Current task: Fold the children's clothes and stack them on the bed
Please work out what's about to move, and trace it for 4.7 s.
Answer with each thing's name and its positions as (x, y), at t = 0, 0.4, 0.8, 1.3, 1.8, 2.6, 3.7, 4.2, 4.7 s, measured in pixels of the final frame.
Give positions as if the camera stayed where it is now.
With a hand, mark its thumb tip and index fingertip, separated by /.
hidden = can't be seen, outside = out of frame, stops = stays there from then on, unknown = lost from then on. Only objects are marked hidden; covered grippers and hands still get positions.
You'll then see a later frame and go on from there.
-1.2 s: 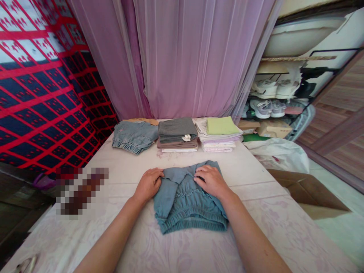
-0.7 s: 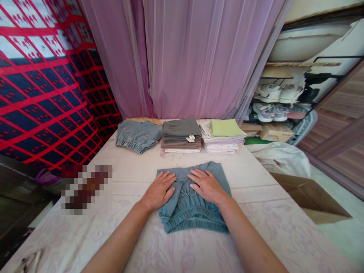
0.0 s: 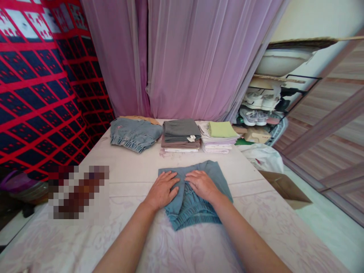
blue children's pants: (192, 197) (192, 197) (193, 197) (194, 197) (196, 197) (197, 199) (193, 197) (190, 186) (193, 186)
left hand: (177, 189)/(180, 180) (179, 189)/(181, 182) (179, 188)/(181, 181) (190, 181)/(194, 177) (200, 174)/(202, 174) (201, 176)/(206, 180) (165, 171)/(161, 171) (164, 162)/(160, 154) (167, 175)/(165, 166)
right hand: (190, 181)/(184, 180) (205, 173)/(197, 171) (208, 165)/(201, 161) (208, 171)/(204, 168) (211, 171)/(205, 167) (220, 170)/(217, 161) (219, 171)/(220, 173) (219, 163)/(217, 158) (184, 170)/(179, 169)

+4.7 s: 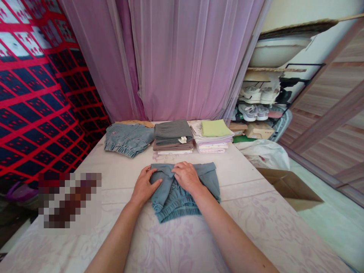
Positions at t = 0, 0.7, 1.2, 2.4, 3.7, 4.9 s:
left hand: (159, 179)/(157, 170) (152, 177)/(155, 168) (151, 172)/(154, 169) (173, 191)/(175, 181) (177, 195)/(180, 183) (181, 196)/(184, 185)
right hand: (175, 174)/(171, 173) (179, 174)/(176, 173) (179, 173)/(177, 174) (215, 165)/(213, 167) (179, 177)/(177, 177) (191, 179)/(190, 175)

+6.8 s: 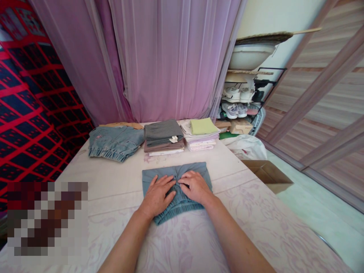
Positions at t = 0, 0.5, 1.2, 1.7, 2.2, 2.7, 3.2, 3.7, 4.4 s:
blue children's pants: (177, 191) (178, 191) (178, 190) (173, 193) (161, 196) (166, 195) (163, 193) (165, 194) (179, 192)
left hand: (174, 194)/(177, 183) (174, 195)/(177, 184) (175, 196)/(178, 181) (165, 180)/(169, 173) (149, 173)/(147, 166) (153, 174)/(151, 174) (144, 174)/(143, 172) (151, 174)/(151, 175) (166, 188)/(161, 186)
right hand: (182, 184)/(177, 184) (207, 169)/(203, 167) (200, 170)/(203, 175) (182, 169)/(181, 159) (151, 182)/(149, 179) (170, 171)/(169, 171) (170, 166)/(169, 162) (169, 173)/(172, 174) (185, 173)/(189, 177)

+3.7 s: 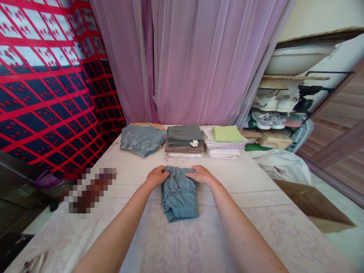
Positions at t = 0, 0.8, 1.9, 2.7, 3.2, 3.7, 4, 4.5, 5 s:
blue children's pants: (180, 193) (194, 195) (189, 188) (190, 185) (190, 185) (190, 185) (191, 189) (191, 190) (194, 187)
left hand: (169, 172)/(168, 173) (182, 188)/(177, 185) (204, 204)/(200, 183) (206, 212)/(215, 207) (206, 212)/(204, 208) (207, 213)/(210, 208) (183, 185)/(178, 176) (175, 182)/(174, 177) (199, 191)/(199, 181)
right hand: (186, 174)/(189, 176) (202, 177)/(206, 182) (212, 175)/(207, 174) (205, 175)/(208, 178) (205, 173)/(209, 179) (205, 172)/(208, 177) (206, 171)/(210, 179) (205, 178)/(209, 177) (210, 183)/(212, 184)

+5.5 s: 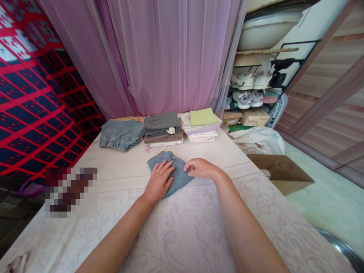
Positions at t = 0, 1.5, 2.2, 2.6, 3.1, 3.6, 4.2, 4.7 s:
blue children's pants: (171, 173) (160, 171) (165, 170) (163, 173) (158, 174) (158, 170) (163, 170) (166, 170)
left hand: (171, 177)/(175, 168) (146, 166)/(150, 169) (165, 172)/(163, 162) (161, 175)/(158, 164) (145, 175)/(145, 179) (142, 171)/(144, 172) (162, 178)/(160, 165) (160, 176)/(159, 165)
right hand: (190, 173)/(183, 173) (173, 159)/(173, 157) (176, 158)/(178, 154) (165, 168)/(162, 161) (166, 167)/(164, 161) (166, 167)/(164, 160) (172, 162)/(170, 158) (168, 166)/(172, 169)

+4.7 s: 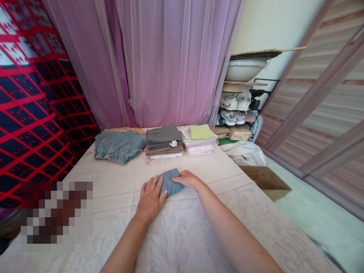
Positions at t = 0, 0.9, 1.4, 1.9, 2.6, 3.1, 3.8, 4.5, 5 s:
blue children's pants: (169, 183) (174, 151) (195, 128) stops
left hand: (165, 190)/(163, 178) (146, 181)/(147, 174) (150, 185)/(149, 178) (151, 187)/(151, 179) (152, 189)/(153, 181) (153, 187)/(155, 182) (153, 188)/(156, 183) (152, 185)/(154, 181) (123, 166)/(122, 166)
right hand: (172, 179)/(176, 182) (186, 144)/(188, 135) (202, 124)/(203, 122) unknown

